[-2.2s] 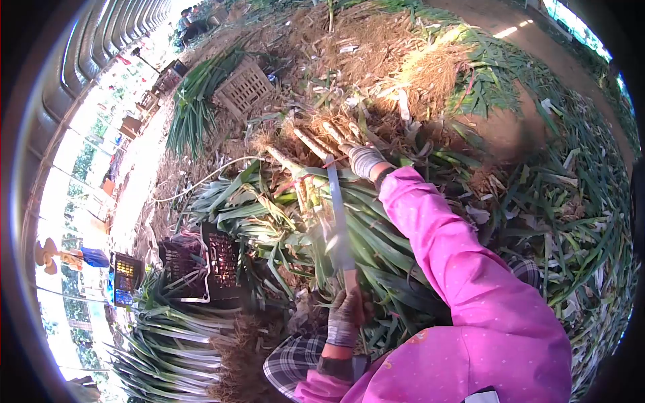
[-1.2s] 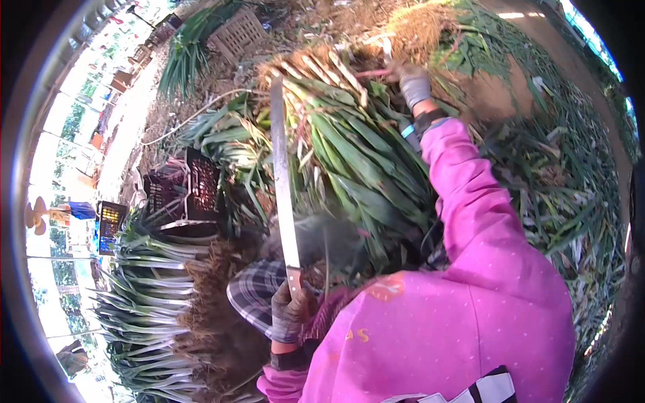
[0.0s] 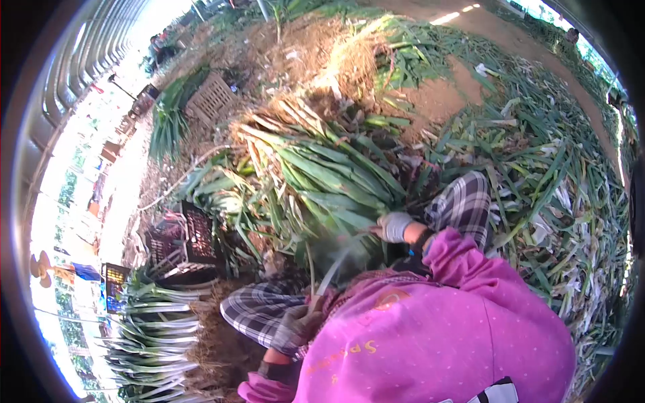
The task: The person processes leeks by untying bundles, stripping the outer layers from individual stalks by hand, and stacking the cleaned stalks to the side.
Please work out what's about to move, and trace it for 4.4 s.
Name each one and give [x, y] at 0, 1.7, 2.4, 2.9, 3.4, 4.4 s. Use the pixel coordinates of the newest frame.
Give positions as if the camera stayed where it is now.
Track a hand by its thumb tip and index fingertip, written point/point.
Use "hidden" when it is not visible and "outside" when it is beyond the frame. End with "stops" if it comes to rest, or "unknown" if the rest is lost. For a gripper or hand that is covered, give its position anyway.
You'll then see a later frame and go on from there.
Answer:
long knife with wooden handle: [328, 279] [157, 259] hidden hidden hidden hidden
red tie strap: [369, 231] [345, 205] [218, 158] [162, 250] hidden hidden
left hand: [320, 315]/[322, 311] [168, 286]/[166, 281] [190, 209]/[197, 202] [145, 228]/[132, 232] [290, 251]/[296, 252] [277, 198]/[266, 189]
right hand: [371, 230]/[385, 230] [394, 57]/[390, 57] [302, 143]/[299, 132] [355, 163]/[355, 159] [344, 227]/[352, 202] [297, 204]/[296, 201]

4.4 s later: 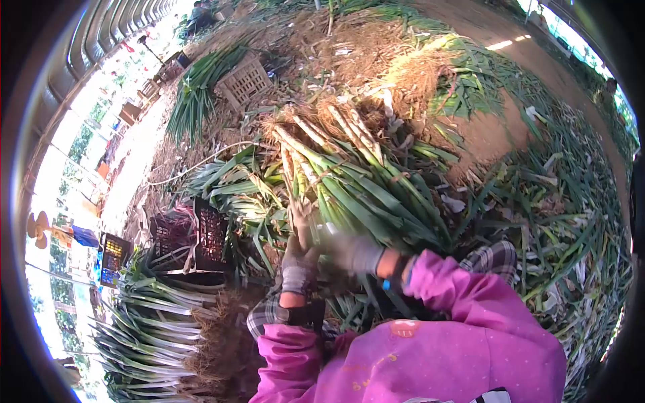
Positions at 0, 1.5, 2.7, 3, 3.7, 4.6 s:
forked peeling stick: [300, 207] [356, 225] [349, 222] [324, 197] [341, 186] [361, 195]
leek stalk: [343, 173] [362, 199] [461, 155] [390, 155] [361, 166] [390, 186]
leek stalk: hidden hidden hidden hidden [351, 176] [374, 195]
left hand: [319, 247]/[307, 230] [369, 260]/[362, 247] [347, 258]/[343, 240] [347, 238]/[342, 223] [355, 212]/[343, 204] [370, 227]/[368, 217]
right hand: [338, 251]/[337, 246] [370, 233]/[382, 216] [457, 172]/[450, 177] [386, 170]/[387, 169] [366, 187]/[372, 180] [390, 216]/[397, 206]

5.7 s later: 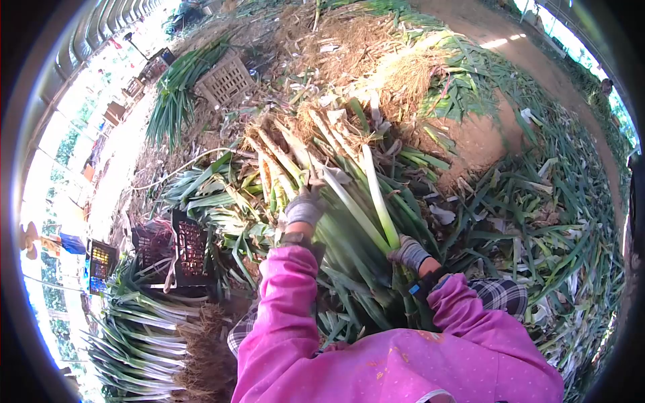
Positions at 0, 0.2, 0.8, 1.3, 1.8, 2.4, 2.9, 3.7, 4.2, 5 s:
forked peeling stick: [313, 178] [320, 192] [360, 258] [392, 244] [376, 225] [399, 245] [383, 218] [371, 213] [367, 208] [341, 180]
leek stalk: [387, 224] [388, 226] [444, 224] [421, 211] [413, 212] [402, 222] [393, 227] [381, 232] [381, 232] [382, 238]
leek stalk: [369, 228] [370, 231] [420, 232] [405, 216] [398, 216] [385, 220] [373, 222] [364, 226] [365, 227] [368, 231]
left hand: [325, 200]/[312, 189] [332, 217]/[316, 207] [373, 307]/[360, 282] [395, 285]/[383, 267] [378, 268]/[370, 245] [403, 284]/[391, 262] [387, 247]/[374, 233] [381, 247]/[363, 229] [369, 255]/[376, 223] [347, 209]/[343, 192]
right hand: [388, 257]/[394, 244] [388, 259]/[392, 248] [435, 254]/[436, 243] [413, 236]/[413, 233] [407, 242]/[406, 231] [395, 251]/[396, 230] [388, 253]/[389, 242] [379, 259]/[383, 249] [384, 261]/[391, 248] [385, 268]/[394, 254]

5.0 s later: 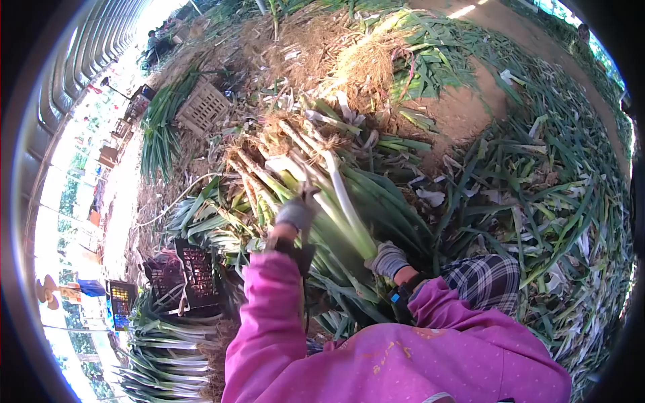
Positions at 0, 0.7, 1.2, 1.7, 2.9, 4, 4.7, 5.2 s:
forked peeling stick: [306, 186] hidden hidden [321, 314] [321, 314] [317, 272] [318, 287] [295, 256]
leek stalk: [361, 234] [359, 307] [336, 354] outside [80, 249] [159, 350] hidden hidden
leek stalk: [345, 230] [317, 249] [293, 267] [349, 305] hidden hidden hidden hidden
leek stalk: hidden hidden hidden hidden hidden [302, 219] [319, 241] [320, 245]
left hand: [315, 213]/[312, 197] [273, 210]/[298, 202] [339, 326]/[321, 302] [149, 263]/[140, 234] unknown
right hand: [367, 264]/[377, 248] [369, 293]/[374, 261] [322, 299]/[310, 262] [374, 343]/[366, 307] [503, 220]/[466, 26] [307, 215]/[305, 211] [329, 263]/[340, 248] [331, 269]/[344, 255]

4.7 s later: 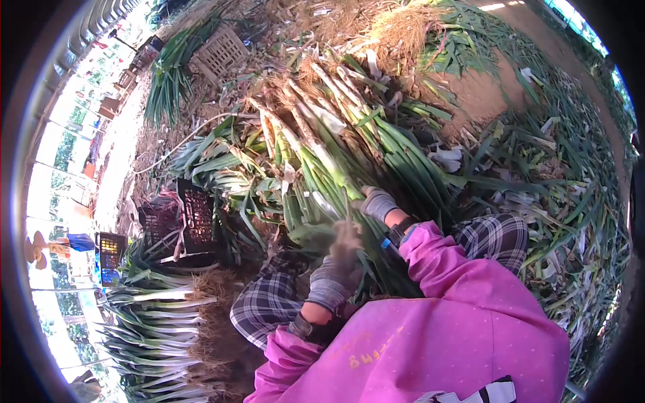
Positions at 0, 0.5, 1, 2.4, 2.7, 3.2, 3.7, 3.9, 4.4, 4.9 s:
forked peeling stick: [348, 224] [326, 188] [304, 139] [332, 199] [339, 188] [336, 183] [333, 185] [331, 177] [307, 135] [318, 182]
leek stalk: [345, 181] [347, 185] [354, 195] [464, 144] [382, 157] [345, 153] [349, 161] [359, 175] [362, 185] [366, 180]
leek stalk: hidden hidden hidden [344, 164] [344, 164] [332, 150] [336, 160] [345, 176] [350, 184] [352, 186]
left hand: [361, 272]/[340, 249] [343, 220]/[335, 203] [313, 161]/[311, 149] [351, 245]/[345, 218] [354, 227]/[343, 205] [350, 220]/[335, 198] [346, 224]/[333, 207] [347, 210]/[341, 195] [319, 142]/[312, 140] [329, 213]/[321, 192]
right hand: [354, 204]/[365, 192] [357, 210]/[368, 199] [366, 222]/[375, 207] [458, 162]/[454, 141] [374, 174]/[375, 166] [346, 171]/[353, 161] [349, 185]/[359, 175] [360, 207]/[371, 193] [361, 214]/[369, 203] [362, 213]/[370, 205]

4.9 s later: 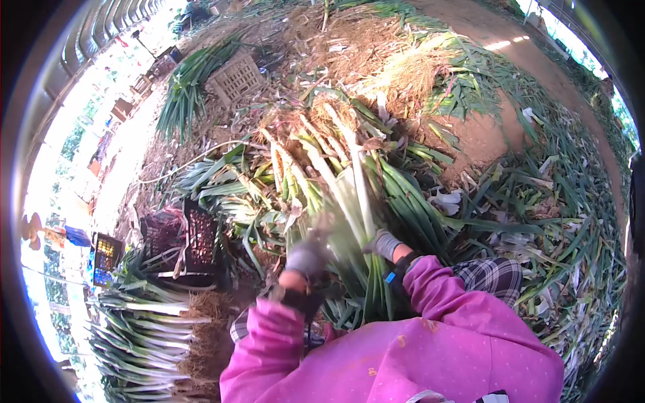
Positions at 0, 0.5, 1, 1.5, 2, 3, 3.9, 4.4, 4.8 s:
forked peeling stick: [324, 222] [369, 252] [347, 299] stops
leek stalk: [368, 222] [397, 240] [399, 244] [401, 195] [436, 269] [468, 295] hidden [556, 293] [359, 331]
leek stalk: [355, 227] [381, 241] [382, 242] [391, 191] [434, 265] [469, 295] hidden [553, 308] [363, 359]
left hand: [332, 251]/[327, 231] [376, 311]/[368, 281] [364, 259]/[364, 242] [408, 202]/[390, 160] [444, 286]/[457, 246] [468, 299]/[466, 274] unknown
right hand: [362, 252]/[370, 245] [386, 270]/[387, 258] [391, 281]/[394, 268] [396, 258]/[402, 221] [501, 147]/[498, 130] [560, 172]/[554, 172] [563, 299]/[622, 205] [566, 279]/[572, 279] [431, 280]/[408, 277]

